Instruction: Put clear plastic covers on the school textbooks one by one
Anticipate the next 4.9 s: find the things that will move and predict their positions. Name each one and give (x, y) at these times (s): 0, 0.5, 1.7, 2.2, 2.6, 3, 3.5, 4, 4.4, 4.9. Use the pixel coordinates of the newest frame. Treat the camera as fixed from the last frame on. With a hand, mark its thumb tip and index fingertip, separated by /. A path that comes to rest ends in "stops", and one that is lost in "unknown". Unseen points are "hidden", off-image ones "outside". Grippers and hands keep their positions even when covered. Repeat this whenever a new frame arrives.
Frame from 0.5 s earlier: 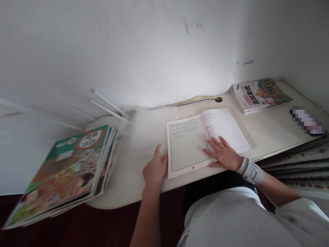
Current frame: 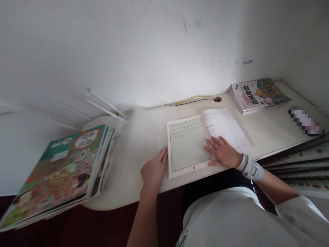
orange Chinese class notes book: (205, 141) (203, 142) (210, 137) (225, 140) (225, 138) (223, 138) (224, 136) (221, 134) (218, 137) (216, 138)
clear plastic book cover: (204, 143) (203, 144) (205, 138) (207, 143) (196, 144) stops
left hand: (167, 153)/(165, 151) (167, 153)/(165, 151) (161, 141)/(162, 130) (173, 129)/(170, 123) (138, 165)/(138, 159) (214, 151)/(206, 143) (217, 153)/(207, 141) (214, 150)/(207, 141) (191, 158)/(179, 146) (185, 158)/(176, 147)
right hand: (208, 164)/(204, 147) (205, 132)/(203, 123) (193, 144)/(192, 134) (228, 126)/(226, 109) (237, 128)/(235, 120) (242, 131)/(241, 126) (248, 130)/(241, 126) (220, 142)/(213, 130) (197, 153)/(193, 139) (190, 154)/(188, 142)

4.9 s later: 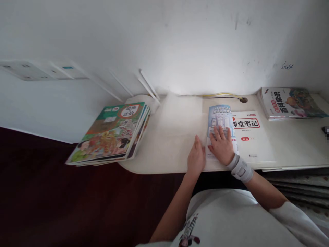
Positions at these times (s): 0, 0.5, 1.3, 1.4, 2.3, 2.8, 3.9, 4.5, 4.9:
orange Chinese class notes book: (237, 137) (236, 137) (236, 136) (236, 136) (235, 136) (236, 136) (234, 136) (232, 137) (230, 137)
left hand: (204, 148)/(198, 136) (208, 150)/(203, 137) (206, 148)/(206, 136) (207, 148)/(207, 136) (205, 147)/(206, 134) (202, 149)/(205, 136) (225, 165)/(231, 156) (231, 163)/(236, 155) (226, 164)/(232, 156)
right hand: (209, 145)/(209, 134) (217, 124)/(221, 111) (221, 127)/(222, 114) (221, 127)/(222, 115) (218, 127)/(217, 116) (215, 135)/(215, 129) (219, 128)/(223, 113) (217, 130)/(217, 119) (217, 129)/(218, 117)

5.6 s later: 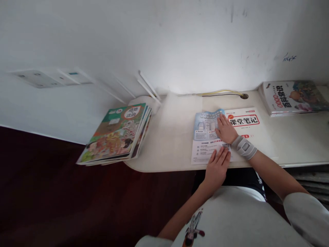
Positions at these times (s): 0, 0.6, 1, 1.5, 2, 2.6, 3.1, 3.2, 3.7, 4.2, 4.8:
orange Chinese class notes book: (229, 134) (229, 135) (229, 135) (230, 134) (243, 131) (247, 135) (246, 141) (250, 149) (253, 157) (237, 140) (235, 138)
clear plastic book cover: (214, 137) (214, 137) (214, 137) (220, 136) (248, 129) (248, 136) (247, 139) (251, 146) (253, 154) (237, 137) (235, 136)
left hand: (225, 163)/(230, 154) (224, 164)/(230, 155) (192, 148)/(188, 139) (175, 134)/(190, 134) (251, 138)/(247, 121) (235, 120)/(231, 111) (224, 121)/(217, 120) (224, 121)/(216, 123) (225, 133)/(217, 137) (212, 119)/(212, 120) (238, 134)/(229, 123)
right hand: (216, 129)/(217, 118) (218, 125)/(220, 117) (214, 128)/(219, 118) (223, 129)/(222, 119) (263, 140)/(257, 122) (274, 147)/(276, 135) (274, 131)/(274, 120) (273, 129)/(276, 120) (270, 129)/(270, 130) (258, 117)/(256, 117) (255, 114)/(252, 111)

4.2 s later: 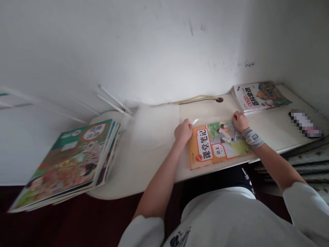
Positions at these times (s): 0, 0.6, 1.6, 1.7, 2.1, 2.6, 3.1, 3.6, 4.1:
orange Chinese class notes book: (219, 143) (215, 141) stops
left hand: (191, 126)/(191, 127) (217, 136)/(208, 127) (204, 135)/(198, 127) (211, 135)/(207, 126) (210, 136)/(207, 127) (189, 133)/(182, 130) (185, 129)/(181, 124) (188, 130)/(188, 127) (187, 127)/(187, 133)
right hand: (234, 118)/(233, 118) (231, 115)/(228, 113) (222, 126)/(223, 122) (216, 125)/(218, 124) (211, 133)/(211, 125) (226, 126)/(226, 118) (211, 127)/(209, 121) (221, 121)/(220, 122) (230, 116)/(236, 122)

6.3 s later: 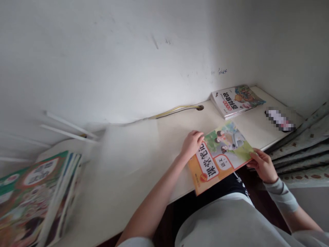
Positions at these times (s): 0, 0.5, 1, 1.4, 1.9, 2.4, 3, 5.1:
orange Chinese class notes book: (220, 155) (242, 100) (242, 98) (236, 100) stops
clear plastic book cover: (220, 155) (242, 100) (242, 98) (236, 100) stops
clear plastic book cover: hidden (124, 159) (124, 159) (124, 159) (121, 156) (130, 140) (174, 148) (180, 148)
left hand: (202, 137)/(204, 134) (185, 176)/(186, 167) (187, 176)/(189, 169) (156, 158)/(148, 152) (146, 162)/(150, 165) (180, 165)/(181, 163) (142, 191)/(145, 195) unknown
right hand: (251, 153)/(249, 150) (264, 99)/(262, 100) (260, 91)/(263, 91) (223, 121)/(222, 114) (209, 140)/(208, 134) (194, 154)/(197, 135) (222, 149)/(215, 147) (218, 153)/(215, 145)

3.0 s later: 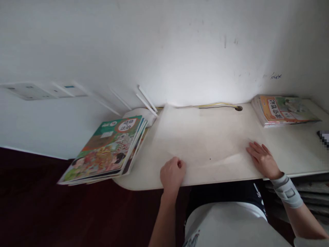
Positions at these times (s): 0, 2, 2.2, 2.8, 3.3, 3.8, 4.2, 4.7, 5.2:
green illustrated textbook: (105, 147) hidden (202, 141) (201, 140) (201, 140) (212, 138) (215, 138) stops
right hand: (253, 155)/(246, 150) (248, 157)/(247, 148) (249, 157)/(247, 148) (249, 157)/(247, 148) (249, 157)/(247, 148) (256, 150)/(252, 142) (257, 150)/(253, 141) stops

